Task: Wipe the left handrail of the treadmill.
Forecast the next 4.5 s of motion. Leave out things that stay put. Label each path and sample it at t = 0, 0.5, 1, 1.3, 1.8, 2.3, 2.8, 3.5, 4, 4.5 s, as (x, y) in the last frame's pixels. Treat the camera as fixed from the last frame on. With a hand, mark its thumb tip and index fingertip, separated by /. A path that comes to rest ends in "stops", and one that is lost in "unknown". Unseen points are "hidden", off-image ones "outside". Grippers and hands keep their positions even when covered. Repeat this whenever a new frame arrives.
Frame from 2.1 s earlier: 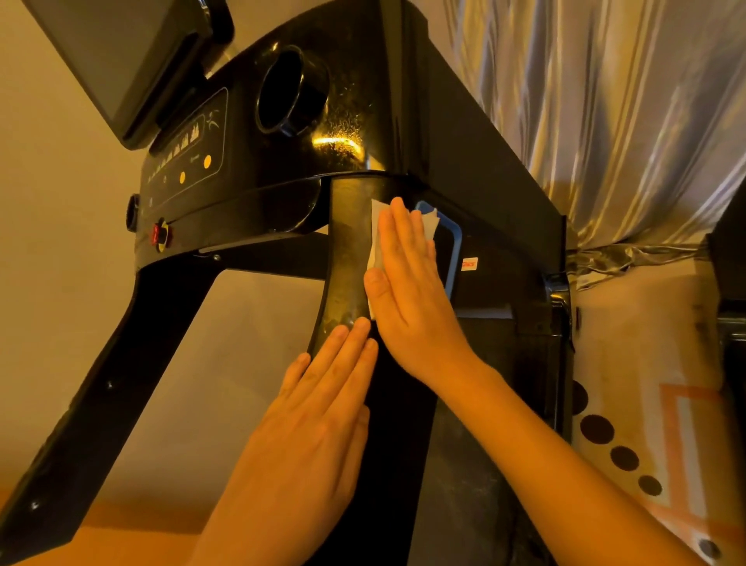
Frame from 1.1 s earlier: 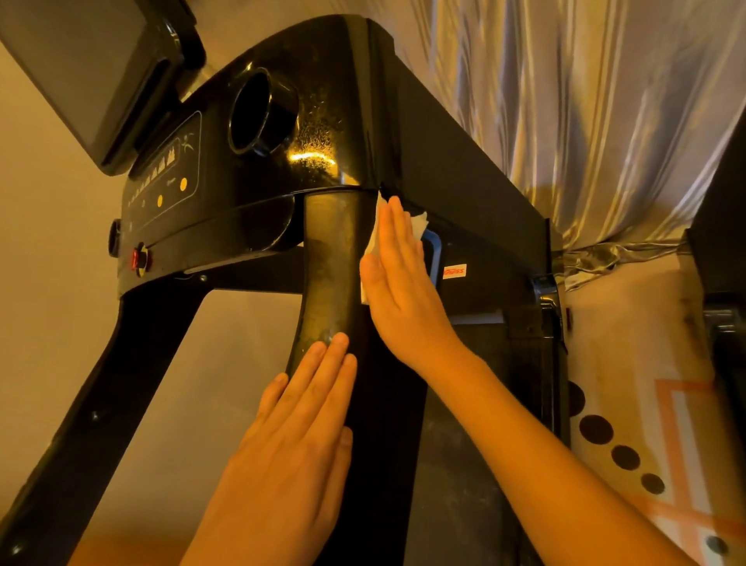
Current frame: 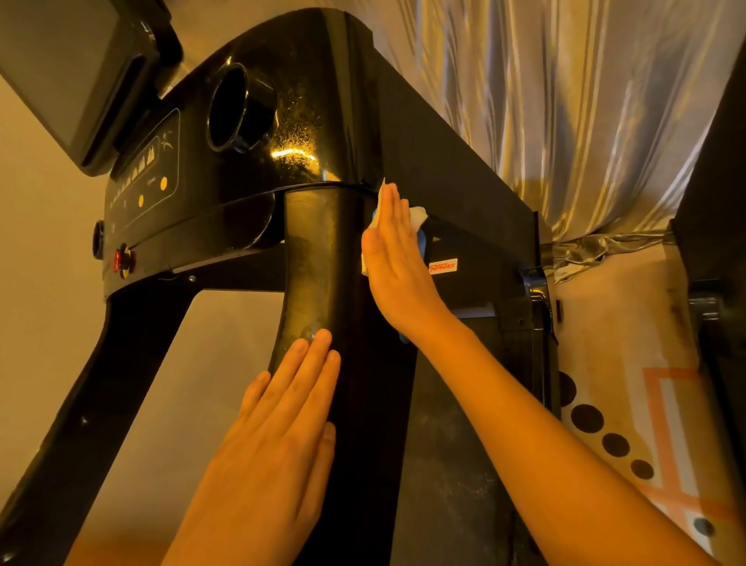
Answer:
white cleaning wipe: (389, 226) (414, 235) (414, 253) (411, 259) (377, 226) (336, 236) (304, 216) (400, 276) (399, 264) (358, 226)
right hand: (374, 229)/(387, 191) (392, 242)/(406, 206) (413, 249)/(422, 213) (404, 264)/(420, 229) (361, 233)/(379, 190) (331, 250)/(320, 198) (297, 239)/(273, 207) (388, 283)/(402, 238) (384, 269)/(398, 231) (347, 255)/(340, 196)

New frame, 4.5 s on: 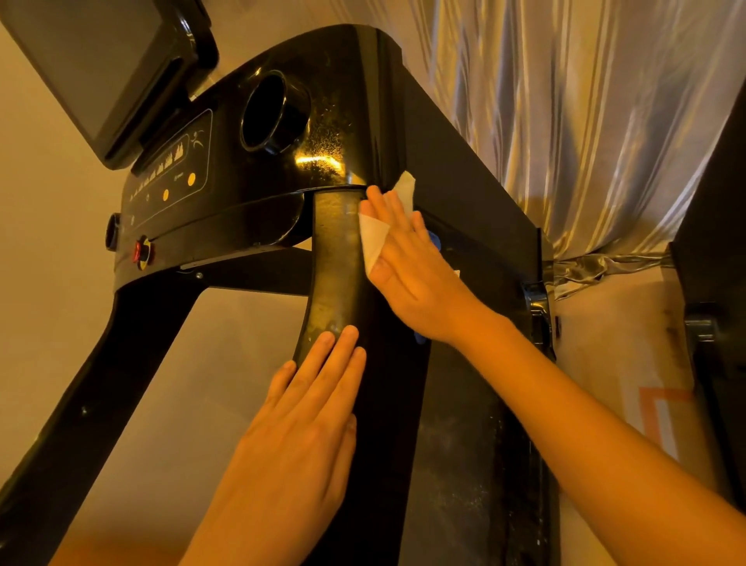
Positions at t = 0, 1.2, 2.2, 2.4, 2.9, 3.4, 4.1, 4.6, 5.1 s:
white cleaning wipe: (382, 229) (412, 291) (395, 260) (394, 266) (346, 244) (351, 252) (416, 303) (424, 317) (368, 255)
left hand: (351, 415)/(361, 347) (352, 415)/(362, 350) (351, 419)/(361, 355) (350, 420)/(360, 355) (348, 432)/(358, 369) (353, 429)/(363, 363) (353, 423)/(370, 350) stops
right hand: (370, 255)/(366, 199) (401, 316)/(408, 264) (385, 288)/(384, 234) (382, 292)/(380, 238) (351, 288)/(324, 260) (357, 290)/(334, 252) (403, 327)/(414, 279) (411, 339)/(423, 291) (363, 294)/(349, 247)

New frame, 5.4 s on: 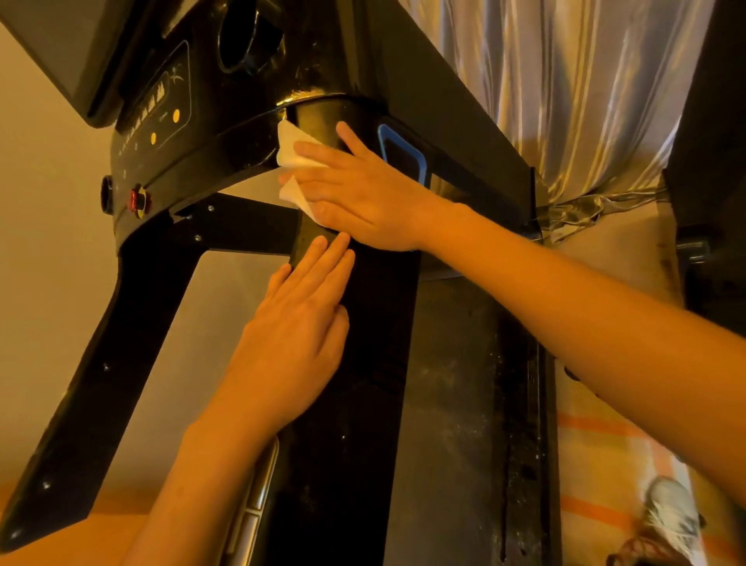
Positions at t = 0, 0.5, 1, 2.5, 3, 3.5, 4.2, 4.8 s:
white cleaning wipe: (301, 168) (389, 211) (396, 188) hidden hidden (359, 175) (388, 216) (294, 199)
left hand: (344, 305)/(354, 237) (346, 304)/(355, 238) (346, 305)/(357, 238) (313, 387)/(314, 321) unknown
right hand: (315, 199)/(296, 186) (385, 240)/(372, 189) (387, 220)/(389, 174) unknown

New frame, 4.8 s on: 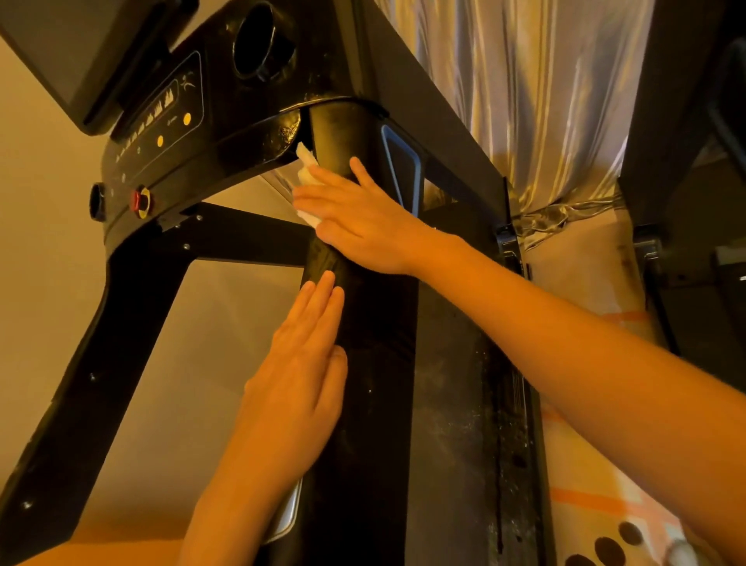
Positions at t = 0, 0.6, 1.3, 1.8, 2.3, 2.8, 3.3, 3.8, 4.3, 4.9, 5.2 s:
white cleaning wipe: (312, 187) (415, 223) (403, 214) (310, 212) (404, 234) (397, 217) (365, 198) (308, 197) (368, 214) (376, 212) (393, 226)
right hand: (321, 217)/(298, 191) (407, 250)/(411, 217) (394, 244)/(400, 207) (331, 232)/(302, 216) (401, 274)/(399, 231) (390, 257)/(393, 214) (368, 237)/(365, 191) (323, 225)/(302, 191) (381, 261)/(369, 217) (378, 258)/(372, 215) (386, 270)/(382, 226)

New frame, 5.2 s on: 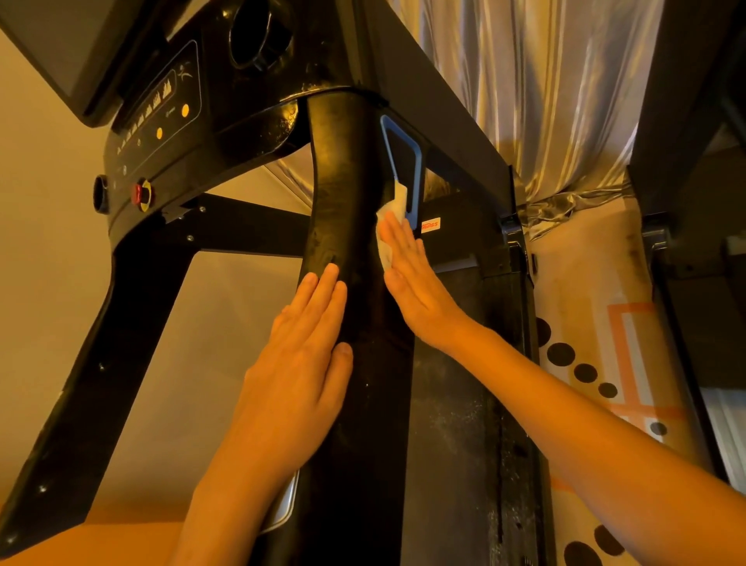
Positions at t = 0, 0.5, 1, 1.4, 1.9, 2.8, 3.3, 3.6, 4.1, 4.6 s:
white cleaning wipe: (392, 219) (330, 207) (392, 241) (391, 234) (379, 230) (312, 233) (378, 255) (385, 256) (391, 247) (348, 209)
left hand: (349, 341)/(342, 276) (351, 342)/(342, 276) (344, 362)/(339, 293) (344, 372)/(340, 296) (343, 370)/(340, 298) (340, 376)/(337, 299) (343, 374)/(340, 301) (337, 376)/(337, 300) (338, 362)/(339, 295) (337, 371)/(336, 292)
right hand: (385, 264)/(381, 219) (353, 248)/(332, 211) (383, 281)/(386, 237) (391, 262)/(384, 227) (377, 275)/(373, 226) (324, 256)/(301, 235) (375, 299)/(367, 256) (378, 292)/(373, 243) (382, 280)/(380, 233) (353, 244)/(335, 210)

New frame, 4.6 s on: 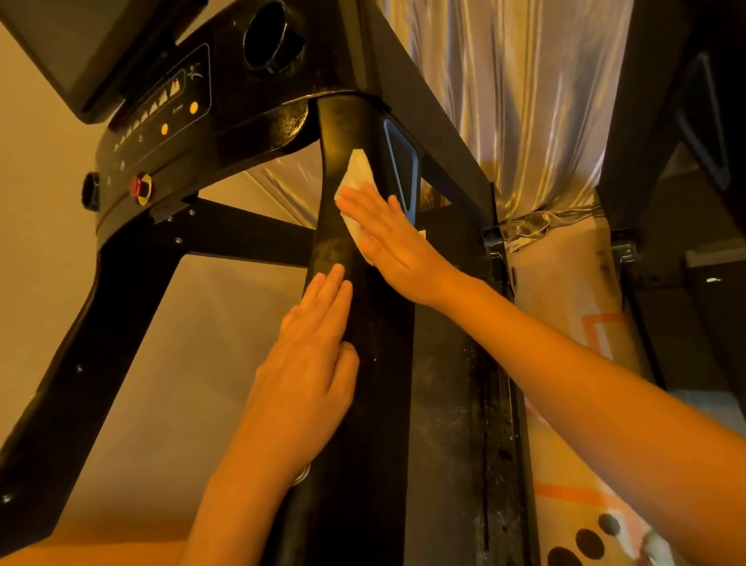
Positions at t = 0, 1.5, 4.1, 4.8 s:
white cleaning wipe: (357, 198) (401, 252) (387, 265) (306, 281)
left hand: (352, 338)/(350, 268) (345, 384)/(341, 306) (345, 386)/(345, 311) (335, 414)/(321, 329)
right hand: (361, 231)/(343, 200) (389, 278)/(392, 236) (383, 300)/(382, 251) (332, 296)/(304, 266)

